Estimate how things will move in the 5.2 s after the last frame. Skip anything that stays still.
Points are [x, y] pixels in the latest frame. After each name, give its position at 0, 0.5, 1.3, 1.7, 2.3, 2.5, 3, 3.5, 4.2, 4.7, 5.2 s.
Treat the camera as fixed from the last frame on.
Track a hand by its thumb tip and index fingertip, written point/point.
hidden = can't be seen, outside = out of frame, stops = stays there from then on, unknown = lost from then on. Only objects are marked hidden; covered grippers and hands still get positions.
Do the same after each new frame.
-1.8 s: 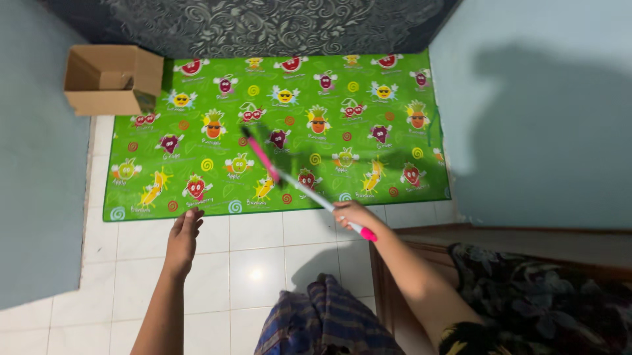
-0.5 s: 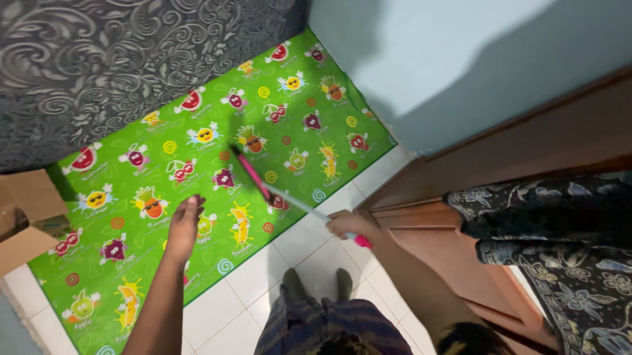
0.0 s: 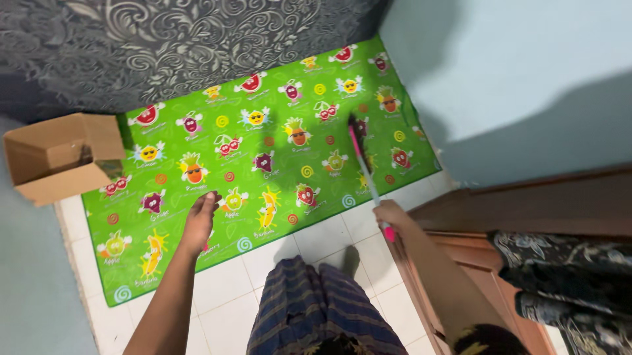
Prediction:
pink broom with silver handle: [368, 180] [299, 194] [404, 156] [340, 172] [384, 102] [384, 102] [347, 93] [408, 32] [356, 52] [405, 21] [355, 79]
left hand: [211, 195]/[215, 192] [217, 202]/[219, 201] [257, 195]/[256, 197] [257, 191]/[254, 190] [267, 140]/[266, 142] [268, 121]/[265, 126] [267, 74]/[265, 83] [269, 71]/[266, 83] [300, 68]/[296, 80] [307, 81]/[304, 94] [305, 111]/[301, 121]
right hand: [372, 210]/[373, 213] [337, 216]/[335, 217] [403, 184]/[404, 185] [355, 194]/[357, 195] [401, 131]/[402, 134] [396, 131]/[395, 128] [386, 109]/[378, 110] [419, 55]/[423, 56] [390, 56]/[384, 60] [426, 37]/[427, 37] [377, 96]/[373, 96]

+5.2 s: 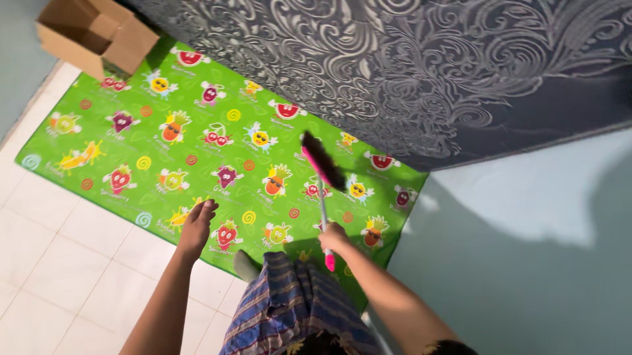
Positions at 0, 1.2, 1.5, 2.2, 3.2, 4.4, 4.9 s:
pink broom with silver handle: [323, 205] [209, 219] [160, 231] [225, 120] [183, 84] [165, 87] [138, 107]
left hand: [208, 204]/[213, 202] [82, 277]/[98, 270] [57, 295]/[76, 287] [54, 291]/[73, 284] [87, 270]/[101, 264] [41, 238]/[58, 234] outside/[4, 225]
right hand: [322, 239]/[323, 234] [237, 234]/[237, 234] [193, 226]/[193, 226] [246, 142]/[248, 142] [216, 89]/[215, 92] [197, 84]/[196, 87] [159, 120]/[162, 121]

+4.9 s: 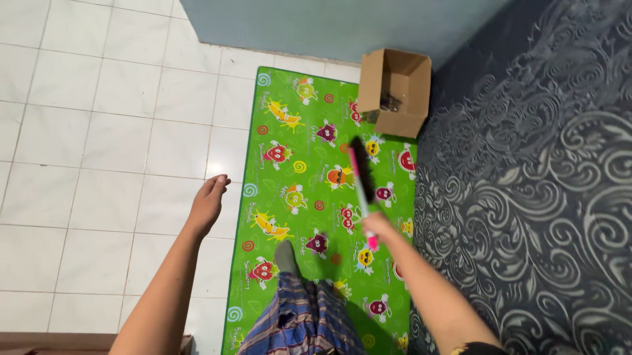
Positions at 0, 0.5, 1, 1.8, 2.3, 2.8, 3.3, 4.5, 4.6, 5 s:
pink broom with silver handle: [362, 198] [277, 161] [338, 128] [350, 65] [335, 76] [250, 66] [224, 50] [266, 213] [265, 217] [228, 162]
left hand: [222, 178]/[226, 176] [174, 153]/[182, 153] [151, 158]/[160, 159] [202, 90]/[207, 95] [174, 121]/[180, 126] [117, 125]/[129, 130] [92, 136]/[107, 141] [221, 277]/[221, 273] [229, 285]/[228, 282] [236, 307]/[235, 300]
right hand: [360, 221]/[359, 222] [309, 179]/[306, 179] [341, 151]/[339, 152] [374, 88]/[368, 88] [341, 100]/[342, 100] [262, 84]/[263, 86] [248, 68]/[245, 68] [284, 179]/[282, 187] [279, 184]/[282, 189] [244, 138]/[248, 139]

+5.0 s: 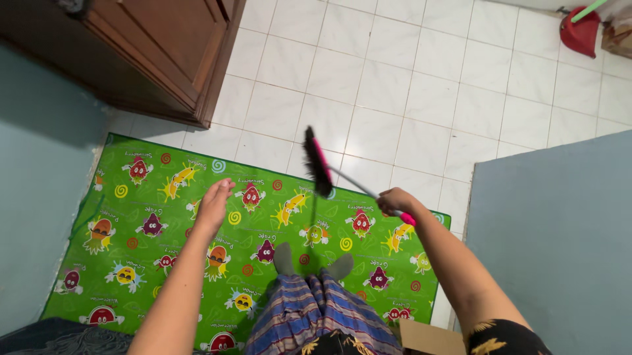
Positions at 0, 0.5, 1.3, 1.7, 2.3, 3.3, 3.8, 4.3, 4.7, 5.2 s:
pink broom with silver handle: [355, 183] [312, 169] [346, 159] [261, 155] [315, 115] [93, 180] [91, 151] [148, 144] [185, 164] [208, 166]
left hand: [224, 183]/[230, 180] [190, 181]/[198, 177] [152, 179]/[164, 174] [130, 182]/[142, 178] [93, 177]/[107, 176] outside outside outside/[4, 176] outside/[19, 148] outside/[3, 150]
right hand: [378, 201]/[376, 204] [339, 197]/[338, 190] [356, 185]/[358, 188] [298, 166]/[294, 164] [332, 131]/[332, 130] [131, 184]/[132, 188] [117, 152]/[117, 155] [174, 146]/[175, 148] [208, 175]/[208, 178] [222, 193]/[221, 197]

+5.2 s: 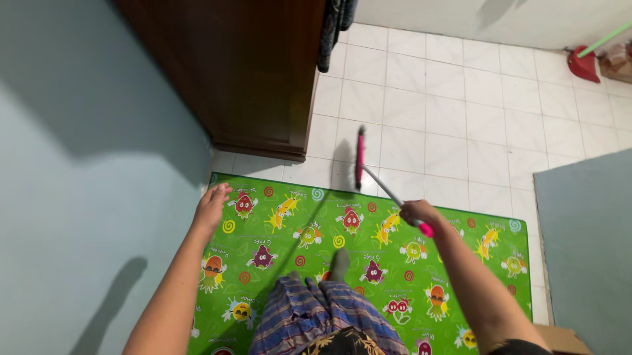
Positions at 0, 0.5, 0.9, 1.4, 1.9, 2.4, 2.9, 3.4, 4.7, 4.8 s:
pink broom with silver handle: [383, 186] [374, 191] [387, 185] [411, 176] [429, 191] [425, 172] [387, 156] [439, 135] [480, 153] [479, 159]
left hand: [221, 187]/[227, 185] [236, 193]/[241, 192] [250, 192]/[254, 191] [274, 194]/[274, 193] [319, 179]/[317, 178] [323, 168]/[320, 169] [331, 124]/[329, 128] [340, 102]/[337, 107] [402, 104]/[396, 110] [413, 104]/[406, 110]
right hand: [401, 207]/[399, 211] [385, 216]/[386, 217] [414, 207]/[406, 206] [420, 199]/[418, 202] [456, 212]/[449, 209] [445, 194]/[437, 194] [407, 168]/[405, 170] [447, 154]/[445, 158] [511, 176]/[500, 174] [516, 183]/[503, 181]

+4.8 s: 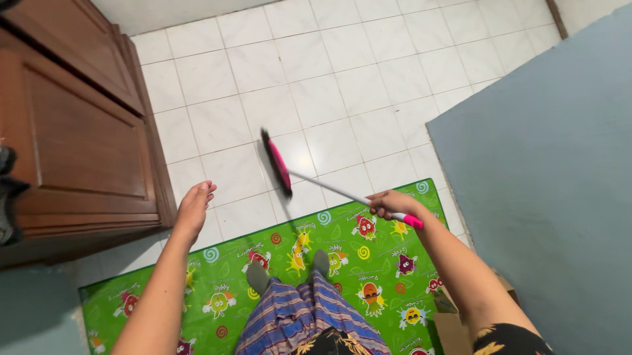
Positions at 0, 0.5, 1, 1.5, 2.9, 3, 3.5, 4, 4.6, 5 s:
pink broom with silver handle: [331, 187] [372, 169] [353, 185] [348, 156] [283, 119] [261, 122] [201, 133] [302, 75] [292, 98] [297, 63]
left hand: [203, 185]/[211, 183] [221, 190]/[225, 188] [227, 186]/[232, 184] [189, 201]/[194, 197] [105, 139]/[121, 139] [102, 138]/[118, 138] [79, 157]/[94, 159] [117, 87]/[131, 92] [138, 66]/[149, 73] [116, 72]/[129, 78]
right hand: [372, 205]/[364, 201] [390, 196]/[387, 194] [388, 198]/[382, 192] [371, 171]/[370, 173] [309, 133]/[309, 135] [296, 132]/[295, 131] [228, 138]/[226, 143] [321, 86]/[321, 89] [320, 103]/[317, 107] [318, 79]/[320, 86]

